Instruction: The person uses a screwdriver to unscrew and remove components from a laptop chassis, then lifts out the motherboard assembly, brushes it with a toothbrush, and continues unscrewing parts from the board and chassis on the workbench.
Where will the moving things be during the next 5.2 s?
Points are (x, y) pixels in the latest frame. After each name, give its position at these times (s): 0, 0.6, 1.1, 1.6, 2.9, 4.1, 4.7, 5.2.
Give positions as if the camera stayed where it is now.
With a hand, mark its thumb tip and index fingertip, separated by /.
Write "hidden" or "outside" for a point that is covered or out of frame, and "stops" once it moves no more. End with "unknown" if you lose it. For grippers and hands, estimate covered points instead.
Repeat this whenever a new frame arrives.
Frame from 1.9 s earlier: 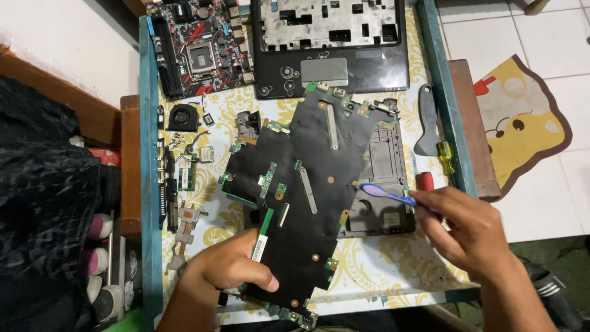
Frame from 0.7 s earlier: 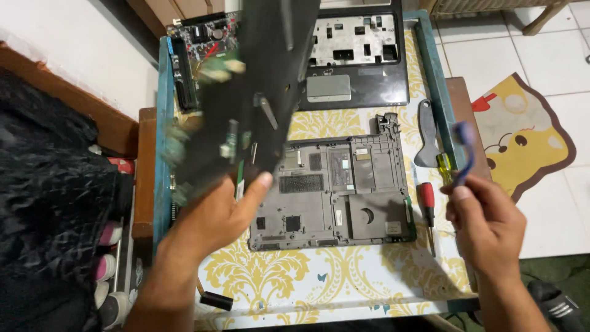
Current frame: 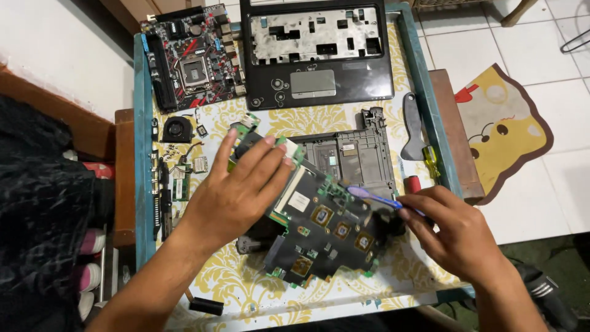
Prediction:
black and green laptop motherboard: (312, 214) (313, 219) (311, 195) (313, 202) (303, 210) (312, 213) (310, 211) (306, 218)
blue toothbrush: (392, 203) (433, 159) (410, 162) stops
heatsink with heat pipe: (194, 300) (194, 300) (194, 300) (194, 300) (194, 300) (162, 263) (183, 247) (183, 242)
left hand: (274, 180)/(288, 159) (274, 192)/(289, 173) (248, 191)/(264, 157) (275, 237)/(277, 166) (263, 241)/(268, 179) (183, 260)/(158, 252) (186, 253)/(174, 248) (182, 257)/(167, 252)
right hand: (406, 216)/(401, 203) (442, 191)/(443, 169) (428, 192)/(419, 177) (407, 196)/(398, 184) (382, 211)/(388, 189) (388, 211)/(394, 190) (394, 212)/(399, 191) (392, 216)/(396, 194)

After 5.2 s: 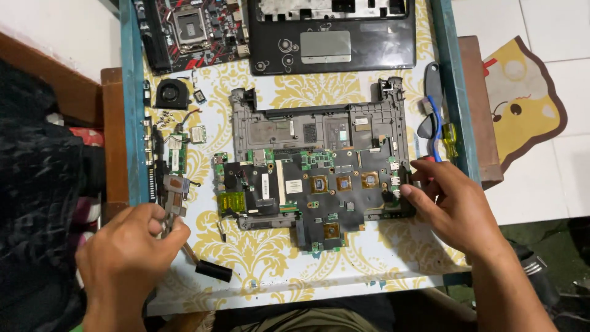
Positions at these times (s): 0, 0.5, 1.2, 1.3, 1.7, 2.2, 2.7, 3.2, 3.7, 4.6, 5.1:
heatsink with heat pipe: (177, 214) (360, 167) (365, 176) (360, 174) (362, 174) (355, 183) (348, 186) (351, 185) (348, 187) stops
left hand: (174, 226)/(157, 221) (357, 154)/(351, 139) (322, 155)/(333, 134) (284, 157)/(296, 129) (334, 201)/(325, 146) (335, 205)/(321, 159) (331, 204)/(318, 163) (326, 203)/(317, 163) (322, 203)/(316, 169) (323, 202)/(316, 175) (321, 194)/(317, 174)
right hand: (407, 191)/(412, 167) (405, 229)/(378, 211) (416, 197)/(415, 194) (426, 191)/(427, 182) (422, 199)/(422, 183) (414, 206)/(414, 194) (404, 212)/(410, 202) (403, 211)/(413, 205) (399, 212)/(410, 208) (399, 208)/(411, 212) (398, 207)/(410, 210)

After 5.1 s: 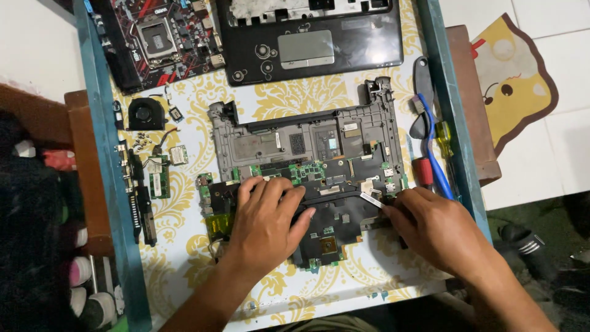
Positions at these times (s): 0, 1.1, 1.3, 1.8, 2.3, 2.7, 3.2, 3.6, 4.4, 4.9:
red-handled screwdriver: (423, 172) (423, 172) (423, 172) (423, 172) (423, 172) (431, 178) (414, 167) (423, 166) (430, 159) (430, 159)
left hand: (311, 210)/(305, 190) (310, 209)/(302, 188) (310, 209)/(304, 190) (310, 208)/(302, 188) (310, 209)/(301, 188) (311, 211)/(302, 189) (304, 209)/(295, 186) (146, 146)/(138, 135) (129, 135)/(125, 138) (129, 138)/(127, 144)
right hand: (391, 214)/(404, 217) (392, 214)/(404, 214) (391, 214)/(404, 215) (389, 212)/(404, 213) (393, 211)/(400, 209) (446, 189)/(449, 184) (412, 179)/(427, 163) (419, 174)/(433, 146) (427, 172)/(441, 147) (426, 171)/(442, 148)

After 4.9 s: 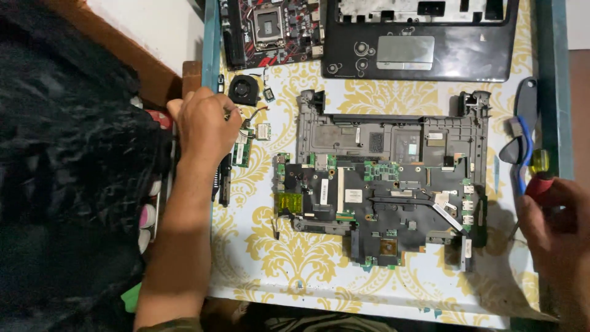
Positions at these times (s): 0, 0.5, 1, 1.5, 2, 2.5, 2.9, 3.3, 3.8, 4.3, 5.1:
heatsink with heat pipe: (412, 201) (412, 201) (412, 201) (412, 201) (412, 201) (424, 214) (424, 216) (426, 213) (426, 210) (428, 207) (430, 206)
red-handled screwdriver: (537, 190) (544, 192) (547, 213) (554, 234) (531, 243) (475, 229) (462, 225) (460, 230) (463, 223) (457, 229) (423, 215)
tiny screw: hidden hidden (376, 165) (439, 227) (430, 222) hidden hidden hidden hidden hidden hidden
left hand: (233, 111)/(230, 116) (232, 106)/(229, 109) (369, 174)/(369, 162) (426, 233)/(428, 222) (416, 224)/(419, 215) (415, 213)/(440, 205) (419, 218)/(441, 201) (416, 211)/(436, 201) (403, 212)/(433, 193) (397, 210)/(430, 188) (396, 208)/(423, 184)
right hand: (522, 204)/(549, 182) (527, 205)/(552, 183) (555, 235)/outside (580, 253)/outside (536, 267)/(572, 239) (465, 244)/(480, 214) (454, 240)/(468, 209) (455, 246)/(467, 215) (455, 237)/(471, 207) (452, 241)/(466, 211) (433, 223)/(437, 206)

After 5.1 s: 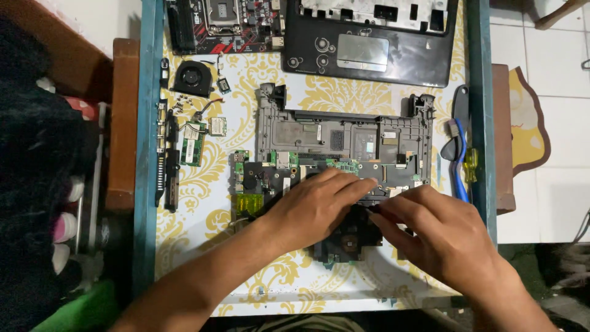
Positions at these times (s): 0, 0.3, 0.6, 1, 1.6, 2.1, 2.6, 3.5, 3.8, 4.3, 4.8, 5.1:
heatsink with heat pipe: (371, 199) (371, 197) (372, 197) (370, 198) (368, 199) (365, 199) (365, 196) (360, 193) (361, 192) (361, 192) (362, 199) (367, 200)
left hand: (347, 204)/(372, 180) (349, 203)/(370, 182) (354, 203)/(368, 181) (350, 203)/(364, 185) (352, 196)/(359, 191) (347, 197)/(356, 193) (356, 208)/(351, 191) (350, 197)/(345, 200) (347, 200)/(344, 200) (346, 201)/(343, 202) (344, 200)/(345, 202) (344, 203)/(356, 194)
right hand: (382, 217)/(387, 200) (392, 213)/(386, 181) (378, 219)/(378, 185) (370, 209)/(395, 206) (375, 210)/(388, 200) (381, 223)/(379, 205) (374, 217)/(408, 216) (389, 218)/(375, 201) (394, 219)/(384, 208) (374, 219)/(379, 201) (387, 220)/(381, 201) (378, 217)/(403, 214)

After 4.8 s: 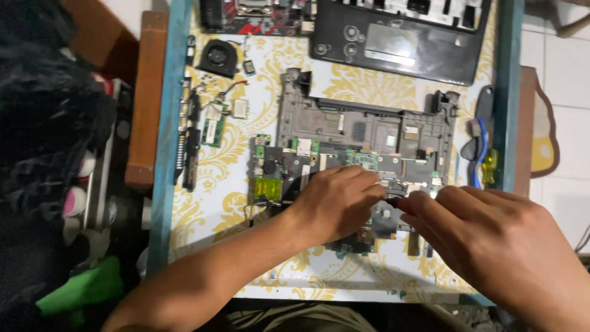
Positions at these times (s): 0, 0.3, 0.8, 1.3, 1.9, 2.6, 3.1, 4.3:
red-handled screwdriver: (402, 204) (407, 205) (399, 204) (405, 200) (423, 196) (439, 200) (440, 201) (489, 205)
left hand: (373, 196)/(374, 198) (372, 199)/(387, 191) (383, 196)/(387, 192) (384, 186)/(379, 190) (267, 92)/(274, 92) (186, 81)/(181, 74) (185, 81)/(174, 73) (289, 125)/(293, 121)
right hand: (421, 220)/(416, 201) (411, 216)/(437, 216) (410, 220)/(410, 204) (409, 211)/(422, 200) (420, 211)/(436, 174) (433, 215)/(436, 197) (434, 218)/(444, 192) (486, 217)/(536, 199)

